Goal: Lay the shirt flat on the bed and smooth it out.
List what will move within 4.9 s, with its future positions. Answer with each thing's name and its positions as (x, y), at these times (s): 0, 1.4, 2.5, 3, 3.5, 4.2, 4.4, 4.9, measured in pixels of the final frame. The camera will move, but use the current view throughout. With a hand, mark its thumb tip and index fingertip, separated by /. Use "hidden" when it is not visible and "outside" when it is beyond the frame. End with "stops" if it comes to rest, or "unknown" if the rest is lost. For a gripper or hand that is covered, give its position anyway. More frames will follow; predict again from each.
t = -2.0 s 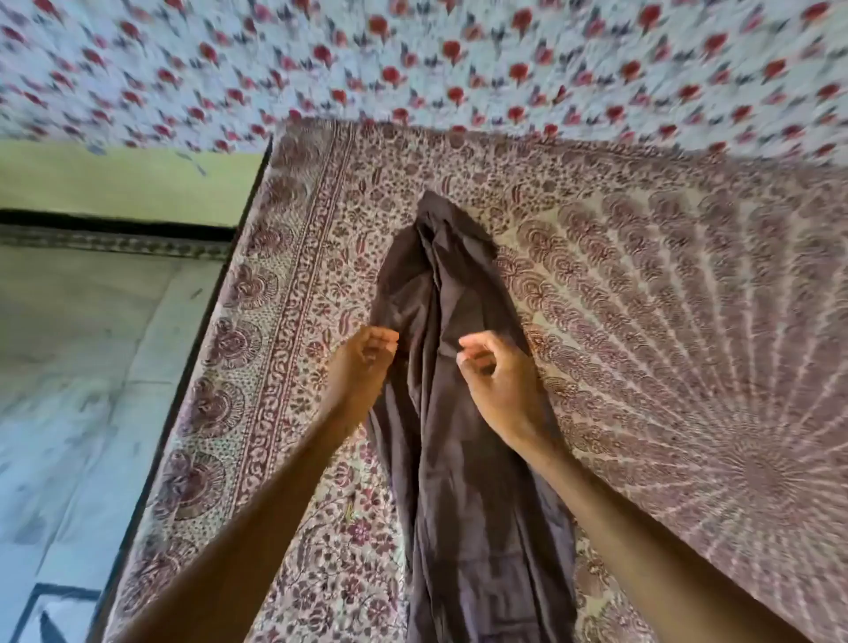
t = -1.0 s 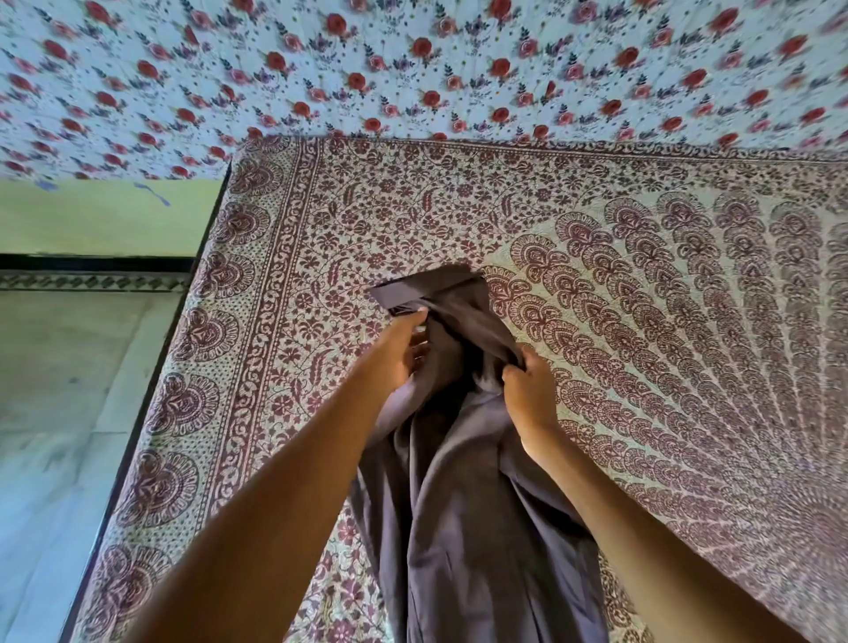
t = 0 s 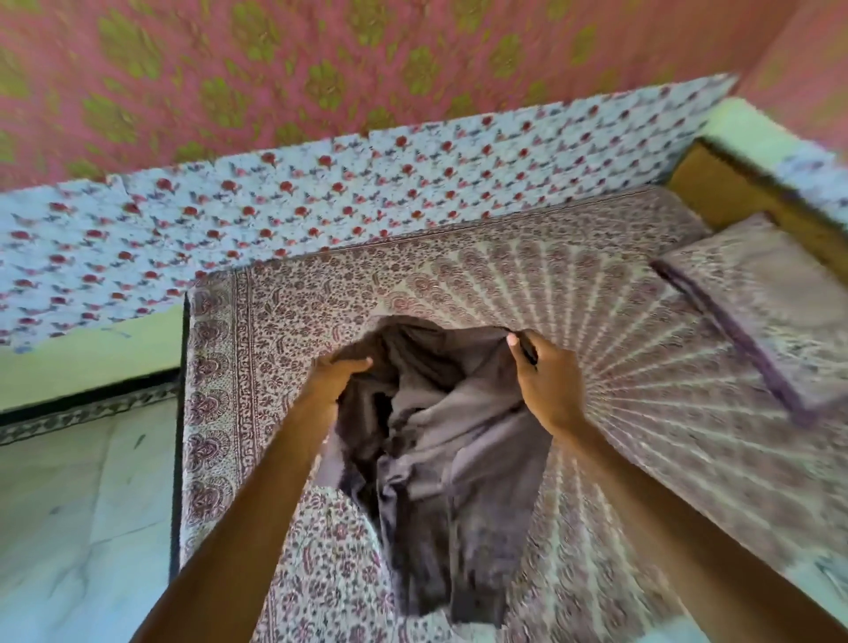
dark brown long-sleeved shirt: (444, 457) outside (580, 449) (524, 409) (504, 388) (501, 389) stops
left hand: (371, 368)/(369, 362) outside (514, 343)/(520, 349) (454, 326)/(453, 328) (430, 306)/(423, 313) (440, 320)/(427, 323) (466, 300)/(448, 316) (461, 316)/(447, 311)
right hand: (514, 336)/(512, 348) outside (667, 327)/(663, 330) (573, 323)/(573, 332) (546, 298)/(549, 303) (543, 314)/(548, 305) (497, 301)/(506, 296) (497, 303)/(498, 294)

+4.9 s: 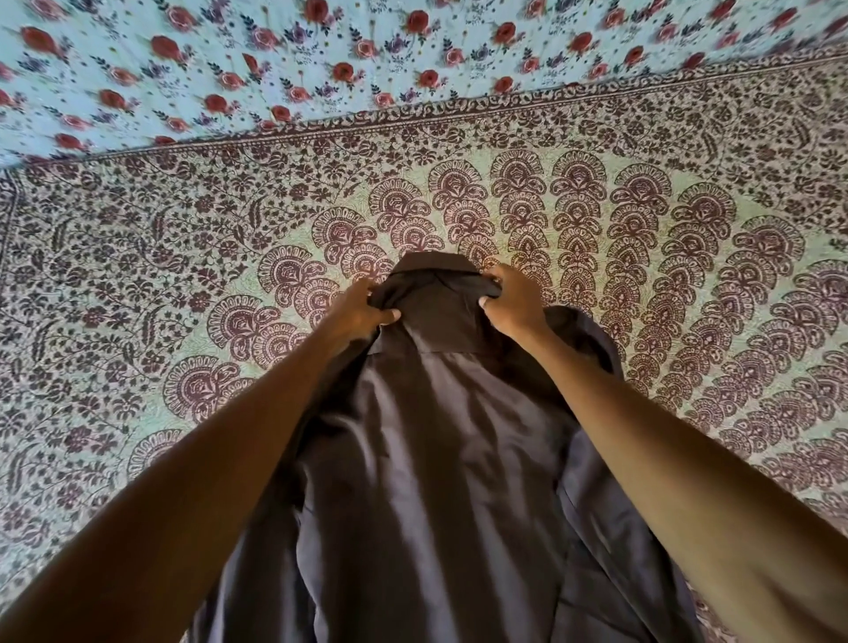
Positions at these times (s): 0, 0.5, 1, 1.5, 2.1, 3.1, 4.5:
dark brown long-sleeved shirt: (437, 491) (437, 487) (444, 478) (446, 476) (442, 467) (417, 477) (463, 488)
left hand: (399, 317)/(377, 299) (368, 294)/(347, 309) (508, 357)/(497, 317) (512, 373)/(502, 316) (343, 327)/(331, 327) (265, 332)/(239, 316) (556, 390)/(553, 332)
right hand: (480, 297)/(487, 275) (507, 295)/(520, 295) (592, 329)/(606, 328) (606, 310)/(611, 286) (364, 336)/(376, 295) (345, 323)/(366, 284) (685, 355)/(697, 374)

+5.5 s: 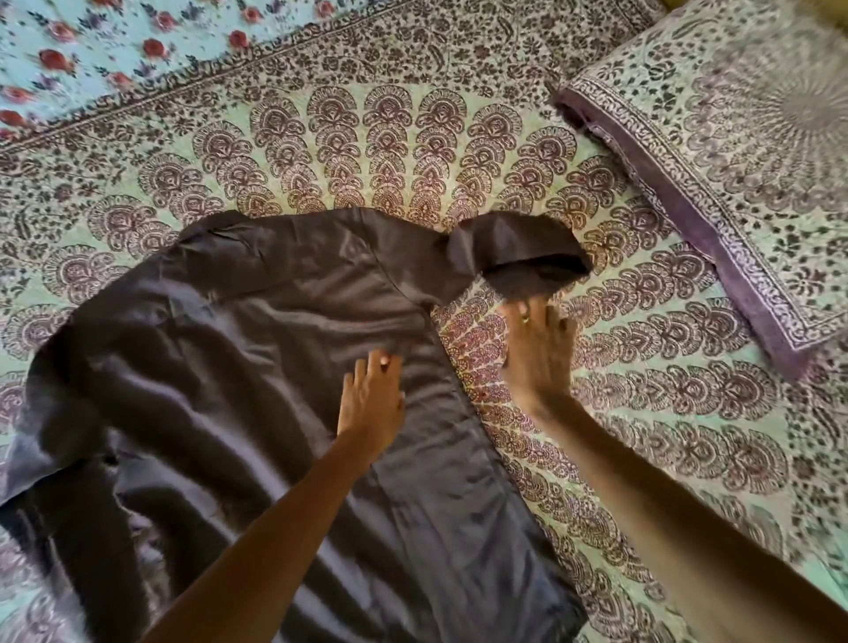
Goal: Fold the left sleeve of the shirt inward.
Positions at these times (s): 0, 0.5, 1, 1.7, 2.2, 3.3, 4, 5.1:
dark brown long-sleeved shirt: (285, 424) (296, 465) (308, 486) (326, 494) (335, 493) (344, 497) (336, 501) (272, 568)
left hand: (402, 389)/(396, 358) (471, 587)/(490, 538) (488, 624)/(506, 589) (523, 632)/(534, 594) (527, 638)/(542, 610) outside outside outside
right hand: (508, 349)/(505, 306) (540, 544)/(547, 551) (574, 613)/(601, 602) (577, 616)/(583, 620) (575, 607)/(582, 607) (599, 610)/(601, 607) (598, 636)/(587, 621) outside

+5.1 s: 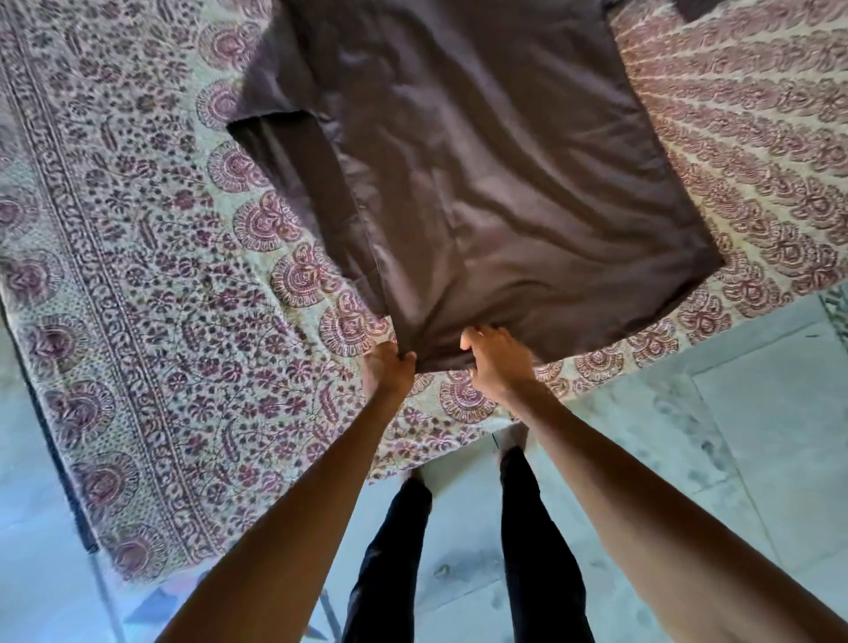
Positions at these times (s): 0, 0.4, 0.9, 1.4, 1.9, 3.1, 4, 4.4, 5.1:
dark brown long-sleeved shirt: (484, 139) (479, 138) (482, 144) (480, 144) (482, 136) (465, 105) (463, 107) (458, 95) (384, 59)
left hand: (415, 353)/(400, 362) (407, 357)/(383, 338) (493, 350)/(497, 323) (574, 323)/(580, 288) (572, 309)/(576, 289) (180, 126)/(189, 107) (275, 144)/(244, 120) (203, 80)/(213, 103) (47, 87)/(48, 97)
right hand: (480, 369)/(465, 347) (538, 393)/(529, 349) (572, 356)/(568, 324) (660, 302)/(669, 277) (674, 292)/(688, 252) (311, 137)/(313, 144) (255, 101)/(291, 119) (304, 62)/(285, 85) (155, 135)/(163, 147)

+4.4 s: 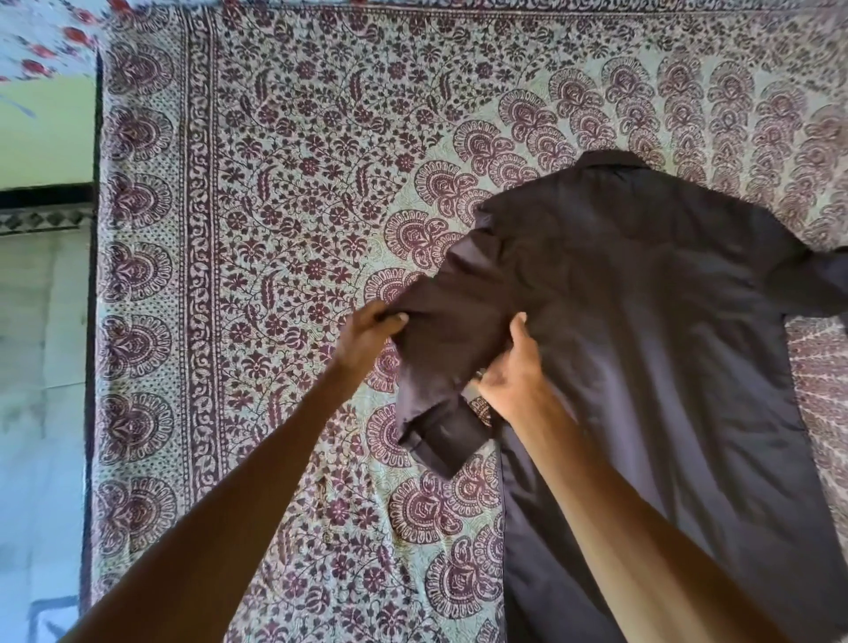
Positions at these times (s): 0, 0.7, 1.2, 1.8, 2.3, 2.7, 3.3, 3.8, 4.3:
dark brown long-sleeved shirt: (649, 391) (618, 384) (568, 358) (560, 351) (533, 356) (534, 354) (617, 353) stops
left hand: (410, 318)/(403, 327) (249, 278)/(241, 277) (236, 356)/(243, 339) (228, 324)/(225, 324) (168, 365)/(160, 359) (170, 351)/(148, 312) (339, 314)/(317, 275) (281, 313)/(247, 292) (338, 311)/(298, 284)
right hand: (505, 312)/(474, 318) (332, 338)/(332, 344) (274, 349)/(280, 353) (313, 309)/(312, 334) (296, 330)/(275, 334) (280, 368)/(294, 394) (464, 278)/(468, 244) (451, 260)/(469, 227) (435, 268)/(452, 234)

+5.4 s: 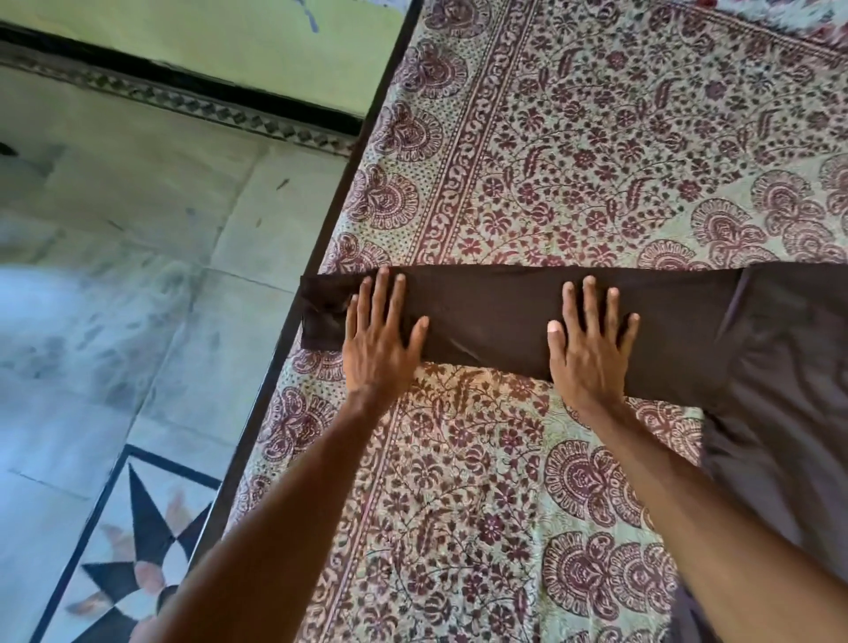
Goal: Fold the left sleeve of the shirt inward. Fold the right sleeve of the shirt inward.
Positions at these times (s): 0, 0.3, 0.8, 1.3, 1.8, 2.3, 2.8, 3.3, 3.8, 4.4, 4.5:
dark brown long-sleeved shirt: (788, 444) (788, 444) (788, 444) outside outside outside outside outside outside outside outside
left hand: (422, 318)/(393, 277) (416, 322)/(405, 285) (717, 424)/(731, 400) outside outside outside outside outside outside outside outside
right hand: (556, 326)/(574, 291) (541, 339)/(555, 305) (847, 446)/(839, 427) outside outside outside outside outside outside outside outside

